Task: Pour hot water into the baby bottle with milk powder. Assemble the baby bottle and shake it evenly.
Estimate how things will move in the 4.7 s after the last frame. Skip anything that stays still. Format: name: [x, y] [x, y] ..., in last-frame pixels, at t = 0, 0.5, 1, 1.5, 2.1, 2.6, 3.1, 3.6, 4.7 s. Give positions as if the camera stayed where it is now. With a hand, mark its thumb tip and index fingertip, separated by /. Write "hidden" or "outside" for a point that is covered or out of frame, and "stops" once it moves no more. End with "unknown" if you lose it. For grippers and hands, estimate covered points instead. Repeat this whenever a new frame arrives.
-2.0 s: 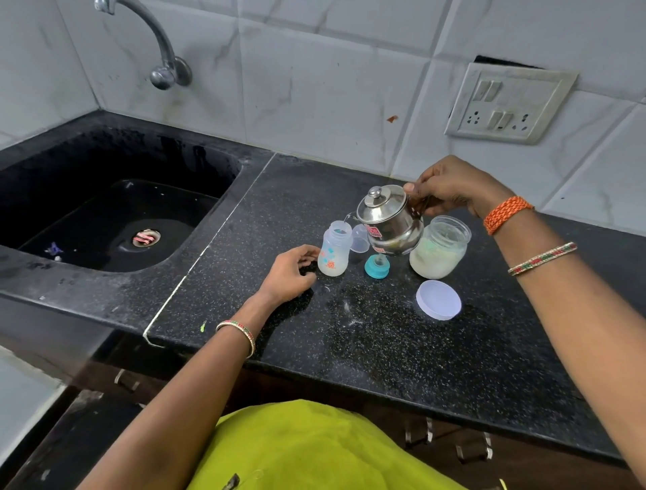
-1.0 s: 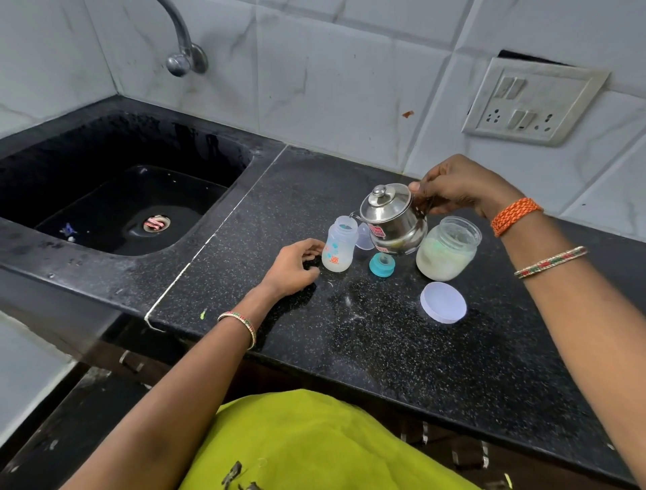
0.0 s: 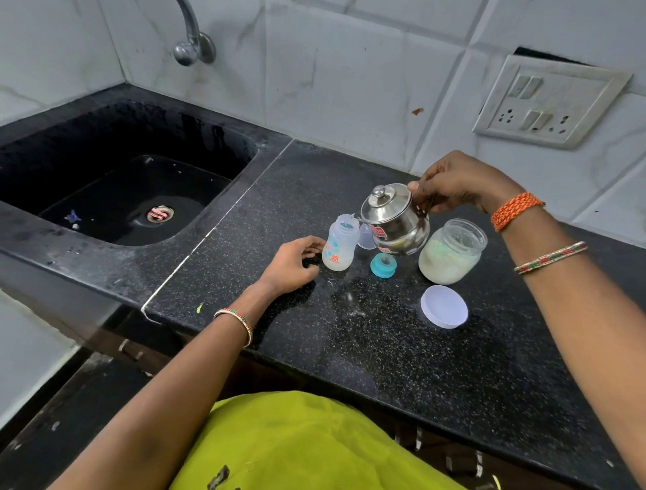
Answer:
small steel kettle: [395, 219] [398, 219] [401, 221] [405, 217] [402, 218] [396, 232] [407, 200] [402, 164] [408, 167]
left hand: [313, 268]/[328, 246] [313, 269]/[328, 247] [313, 269]/[328, 248] [313, 268]/[328, 247] [313, 268]/[328, 247] [312, 268]/[326, 248] [296, 229]/[302, 213] [342, 170]/[360, 157] [326, 230]/[331, 194]
right hand: [407, 188]/[414, 196] [408, 185]/[415, 196] [410, 189]/[418, 198] [413, 183]/[422, 192] [412, 186]/[420, 194] [420, 206]/[423, 212] [440, 184]/[439, 189] [427, 163]/[428, 156] [388, 241]/[390, 232]

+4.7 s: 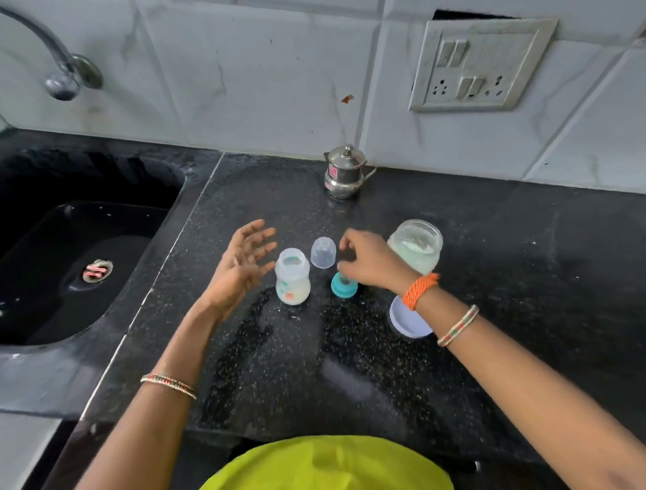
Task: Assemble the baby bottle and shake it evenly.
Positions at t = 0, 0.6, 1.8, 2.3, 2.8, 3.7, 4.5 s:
printed plastic baby bottle: [293, 278] [292, 281] [293, 280] [292, 282] [292, 280] [291, 283] [314, 235]
teal bottle ring with nipple: [344, 286] [293, 249] [290, 261] [291, 257] [292, 256] [290, 255] [321, 171]
left hand: [270, 271]/[267, 227] [301, 295]/[290, 266] [302, 293]/[289, 264] [303, 290]/[290, 257] [302, 291]/[290, 263] [302, 291]/[290, 262] [323, 221]/[348, 227]
right hand: [341, 262]/[343, 250] [287, 262]/[293, 236] [283, 246]/[289, 241] [286, 274]/[289, 223] [282, 276]/[308, 247] [275, 270]/[284, 247] [299, 174]/[262, 187]

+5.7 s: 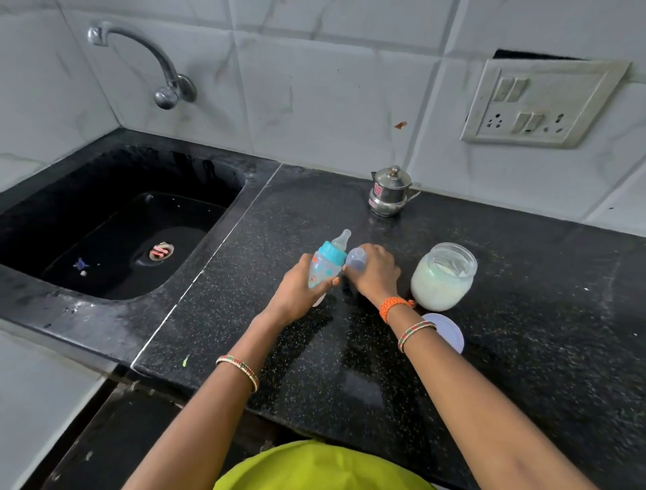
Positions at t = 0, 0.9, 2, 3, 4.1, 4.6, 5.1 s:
printed plastic baby bottle: [323, 274] [351, 249] [345, 247] [413, 149] [361, 184] [366, 195] [454, 149]
teal bottle ring with nipple: [333, 252] [359, 203] [352, 204] [464, 132] [397, 157] [396, 162] [498, 159]
clear dome bottle cap: [355, 261] [370, 185] [365, 191] [499, 122] [415, 143] [411, 148] [520, 165]
left hand: [338, 277]/[319, 264] [362, 223]/[367, 244] [333, 200]/[351, 238] [324, 192]/[340, 196] [349, 204]/[363, 205] [351, 199]/[351, 193] [300, 212]/[314, 201]
right hand: [345, 265]/[361, 249] [355, 184]/[353, 172] [353, 193]/[357, 184] [425, 140]/[496, 109] [366, 176]/[415, 135] [372, 181]/[439, 136] [462, 146]/[500, 157]

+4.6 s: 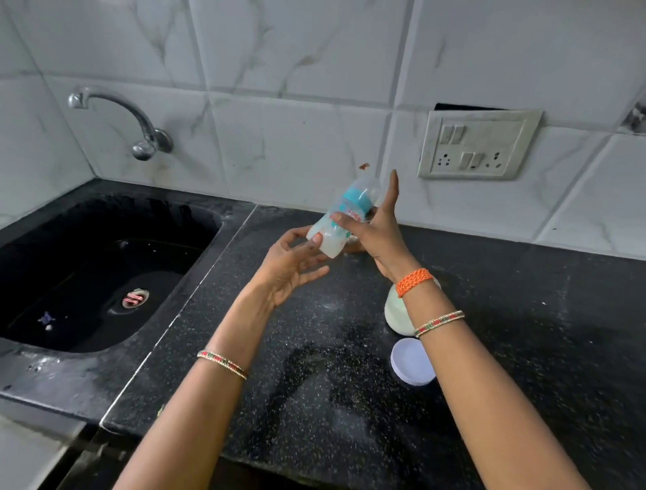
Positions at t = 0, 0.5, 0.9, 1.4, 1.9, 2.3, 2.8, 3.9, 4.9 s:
printed plastic baby bottle: [333, 230] [405, 186] [335, 236] [395, 167] [359, 185] [361, 167] [392, 175] [336, 258] [328, 293]
teal bottle ring with nipple: [356, 200] [443, 194] [360, 205] [433, 166] [393, 161] [396, 147] [430, 181] [344, 222] [329, 273]
clear dome bottle cap: [366, 188] [458, 199] [372, 194] [448, 168] [411, 154] [416, 140] [441, 185] [348, 206] [330, 259]
left hand: [318, 235]/[319, 230] [273, 250]/[286, 238] [277, 243]/[286, 227] [295, 233]/[301, 214] [302, 224]/[311, 210] [299, 220]/[310, 208] [285, 228]/[295, 219] [273, 240]/[283, 231] [287, 303]/[298, 295]
right hand: [336, 218]/[391, 176] [412, 184]/[445, 191] [347, 219]/[376, 180] [407, 167]/[439, 157] [373, 179]/[412, 141] [372, 166]/[413, 129] [407, 177]/[423, 173] [336, 250]/[346, 196] [353, 293]/[355, 252]

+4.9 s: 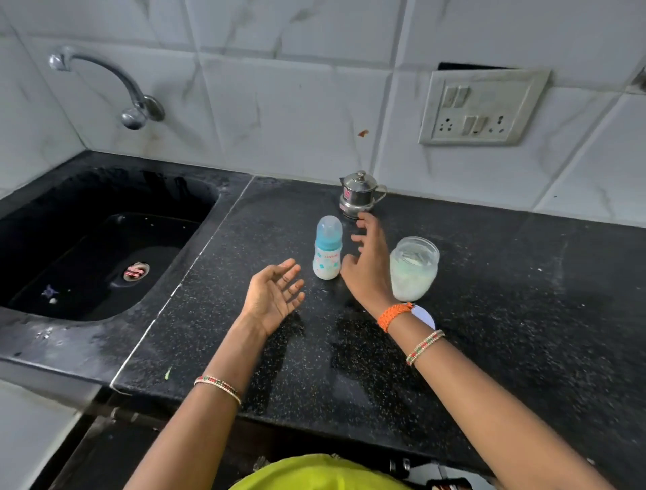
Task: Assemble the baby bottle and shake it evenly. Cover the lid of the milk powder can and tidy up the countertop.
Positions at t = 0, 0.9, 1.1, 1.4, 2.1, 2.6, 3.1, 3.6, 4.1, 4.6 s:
clear milk powder jar: [413, 269] [413, 269] [413, 269] [415, 272] [416, 270] [415, 273] [406, 276] [397, 271] [385, 233] [382, 230]
round lavender jar lid: [422, 317] [439, 283] [420, 249] [417, 248] [428, 247] [416, 250] [414, 253] [402, 243] [416, 211] [414, 211]
left hand: [287, 270]/[297, 262] [390, 287]/[381, 259] [408, 286]/[390, 241] [423, 280]/[399, 243] [431, 279]/[405, 241] [428, 281]/[406, 244] [417, 295]/[397, 249] [416, 293]/[385, 249] [353, 224]/[377, 237] [363, 212]/[371, 216]
right hand: [351, 259]/[354, 218] [426, 295]/[444, 239] [405, 270]/[423, 217] [409, 271]/[404, 232] [400, 218]/[432, 246] [400, 265]/[394, 241] [394, 268]/[396, 238] [377, 244]/[404, 233] [398, 217]/[400, 195] [396, 203]/[398, 202]

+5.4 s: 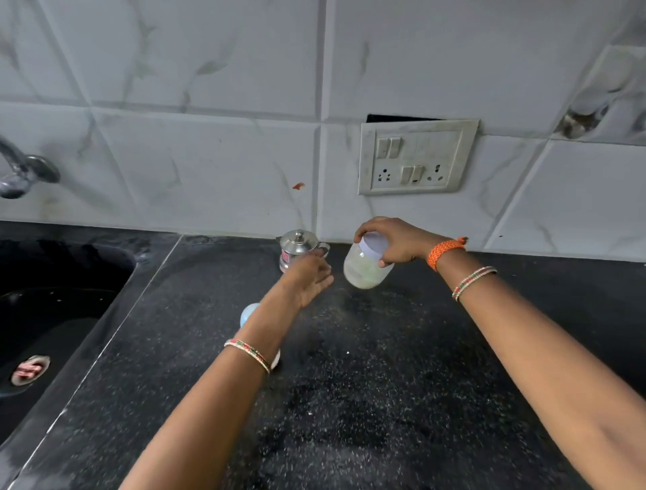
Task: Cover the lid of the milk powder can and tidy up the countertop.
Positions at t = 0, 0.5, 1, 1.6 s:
printed plastic baby bottle: [271, 356] [271, 356] [271, 356] [303, 313]
teal bottle ring with nipple: [257, 334] [257, 334] [257, 334] [303, 294]
clear dome bottle cap: [250, 314] [250, 314] [250, 314] [304, 280]
clear milk powder jar: [367, 264] [358, 251] stops
round lavender jar lid: [374, 243] [363, 235] stops
left hand: [326, 265]/[330, 251] [286, 244]/[298, 237] [234, 302]/[242, 290] [266, 334]/[272, 314]
right hand: [384, 263]/[358, 242] [368, 244]/[349, 245] [320, 285]/[305, 265] [291, 327]/[304, 299]

